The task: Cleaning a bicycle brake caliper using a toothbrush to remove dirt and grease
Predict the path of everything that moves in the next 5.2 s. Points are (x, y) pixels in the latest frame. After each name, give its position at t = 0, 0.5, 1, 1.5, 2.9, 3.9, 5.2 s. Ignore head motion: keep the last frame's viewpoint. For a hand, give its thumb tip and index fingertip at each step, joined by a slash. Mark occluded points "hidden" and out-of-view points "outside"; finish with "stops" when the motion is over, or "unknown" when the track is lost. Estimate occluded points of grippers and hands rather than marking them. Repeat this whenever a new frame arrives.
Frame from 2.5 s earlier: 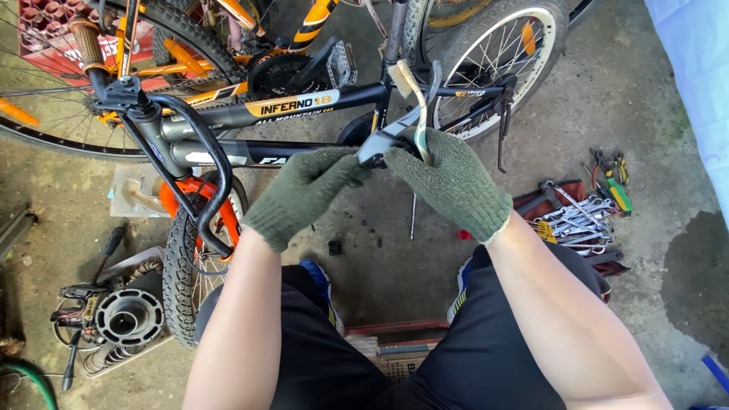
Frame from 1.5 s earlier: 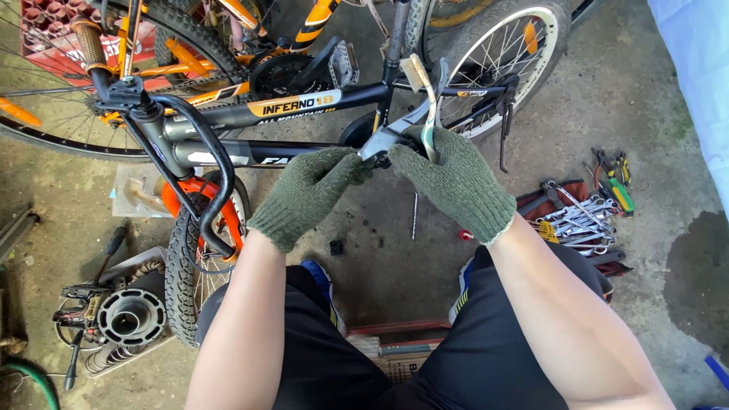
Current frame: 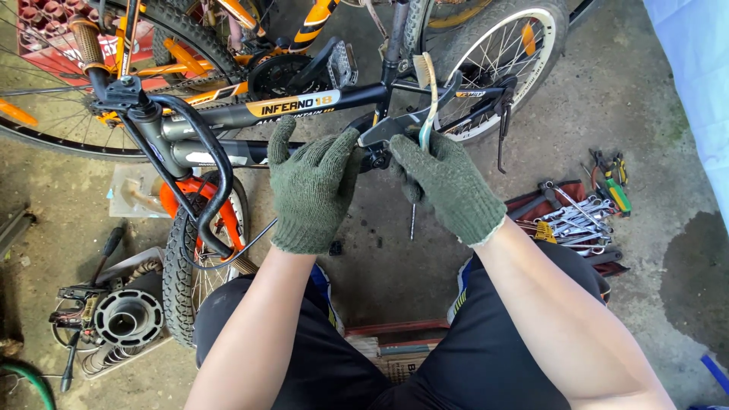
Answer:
black brake cable: (257, 238) (218, 268) (259, 240) (240, 258) (231, 264) (257, 237) (254, 241)
left hand: (361, 153)/(359, 131) (358, 156)/(365, 151) (362, 151)/(359, 137) (371, 150)/(372, 137) (373, 156)/(373, 143) (362, 159)/(365, 133) (367, 157)/(367, 138)
right hand: (390, 139)/(392, 142) (385, 151)/(391, 144) (391, 137)/(396, 148) (389, 138)/(392, 141) (387, 144)/(387, 147) (396, 143)/(395, 160) (395, 137)/(395, 147)

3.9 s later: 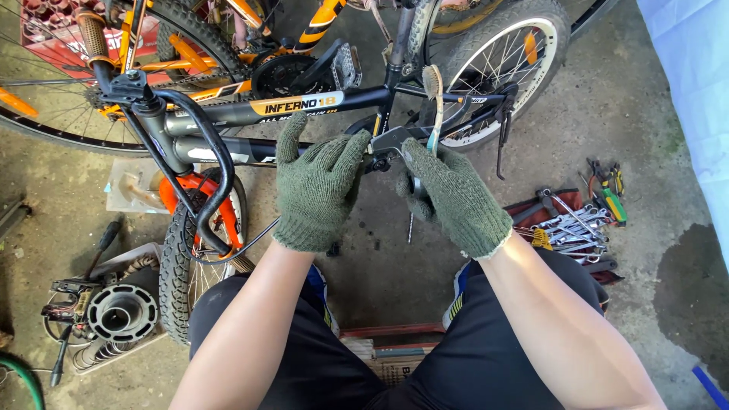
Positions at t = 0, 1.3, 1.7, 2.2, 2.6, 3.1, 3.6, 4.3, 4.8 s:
grey metal brake lever: (410, 133) (410, 130) (407, 121) (423, 145) (433, 167) (449, 181) (454, 178) (436, 145) (421, 121)
white and teal toothbrush: (437, 125) (439, 117) (442, 113) (466, 139) (489, 153) (512, 170) (517, 172) (504, 134) (488, 109)
black brake cable: (260, 236) (257, 240) (255, 237) (227, 260) (233, 258) (239, 255) (238, 253) (241, 241) (243, 236)
left hand: (367, 161)/(371, 137) (371, 160)/(372, 141) (368, 151)/(364, 132) (372, 187)/(376, 151) (370, 191)/(377, 158) (388, 216)/(395, 173) (389, 210)/(394, 193) (368, 178)/(370, 163) (373, 182)/(373, 173)
right hand: (401, 147)/(399, 163) (400, 141)/(400, 151) (401, 136)/(401, 141) (409, 175)/(403, 151) (423, 201)/(416, 143) (470, 172)/(428, 154) (450, 159)/(433, 151) (439, 149)/(423, 143) (412, 135)/(414, 119)

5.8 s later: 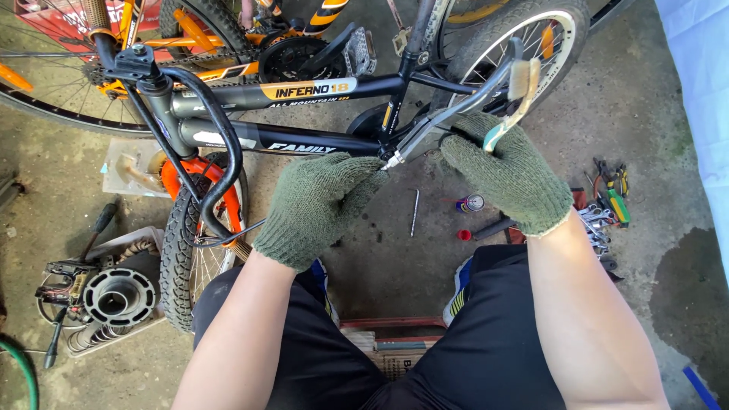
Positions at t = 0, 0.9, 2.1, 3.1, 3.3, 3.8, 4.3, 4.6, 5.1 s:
grey metal brake lever: (439, 118) (428, 127) (432, 125) (438, 116) (440, 111) (438, 117) (434, 117) (428, 130) (422, 147)
white and teal toothbrush: (513, 118) (490, 103) (477, 118) (517, 101) (519, 95) (509, 100) (510, 103) (493, 110) (465, 120)
black brake cable: (251, 228) (248, 226) (252, 225) (354, 172) (365, 162) (246, 229) (251, 235) (247, 251) (241, 264)
left hand: (370, 183)/(383, 163) (376, 168)/(379, 147) (375, 180)/(377, 164) (369, 177)/(368, 168) (359, 177)/(357, 164) (369, 161)/(349, 172) (378, 162)/(374, 162) (398, 170)/(406, 151) (413, 171)/(418, 159)
right hand: (445, 143)/(423, 135) (444, 127)/(431, 141) (429, 142)/(428, 143) (431, 129)/(435, 114) (433, 126)/(437, 116) (436, 131)/(439, 129) (427, 132)/(433, 127) (415, 140)/(420, 125) (432, 135)/(444, 171)

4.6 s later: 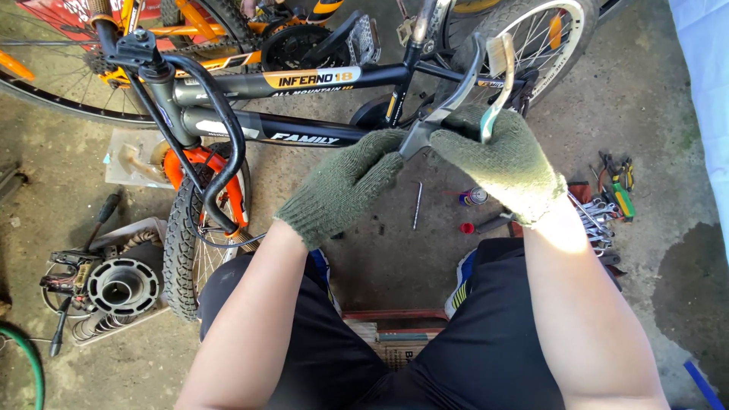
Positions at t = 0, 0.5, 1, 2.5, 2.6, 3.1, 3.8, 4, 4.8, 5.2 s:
grey metal brake lever: (434, 118) (428, 137) (423, 159) (428, 149) (431, 148) (427, 155) (455, 139) (449, 135) (456, 122) (440, 123)
white and teal toothbrush: (501, 98) (472, 110) (407, 165) (412, 173) (417, 173) (419, 183) (461, 159) (454, 156) (461, 147) (433, 152)
black brake cable: (251, 240) (245, 253) (243, 253) (241, 256) (242, 256) (234, 256) (308, 204) (305, 201) (314, 188) (261, 226)
left hand: (403, 159)/(411, 140) (418, 160)/(423, 149) (408, 169)/(421, 155) (398, 178)/(409, 149) (399, 179)/(409, 143) (403, 187)/(412, 141) (442, 206)/(433, 181) (433, 187)/(418, 129) (428, 222)/(433, 207) (394, 171)/(391, 132)
right hand: (421, 129)/(426, 114) (438, 125)/(449, 161) (410, 208)/(413, 122) (440, 146)/(444, 121) (441, 146)/(447, 116) (455, 149)/(448, 132) (442, 180)/(467, 107) (441, 182)/(461, 108) (451, 143)/(489, 92) (424, 155)/(453, 102)

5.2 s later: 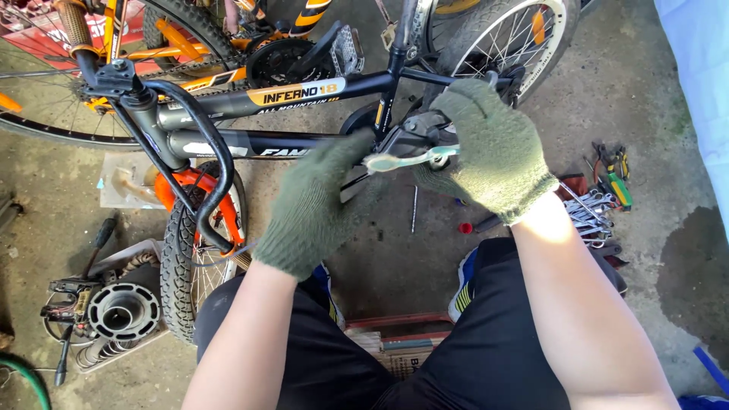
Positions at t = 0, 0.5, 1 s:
grey metal brake lever: (421, 129) (361, 105) (358, 138)
white and teal toothbrush: (417, 158) (418, 149) (415, 139)
black brake cable: (248, 245) (227, 267) (240, 245)
left hand: (379, 180)/(374, 141) (342, 135)/(348, 116) (347, 158)/(348, 144)
right hand: (409, 162)/(433, 107) (411, 143)/(431, 82) (421, 156)/(422, 135)

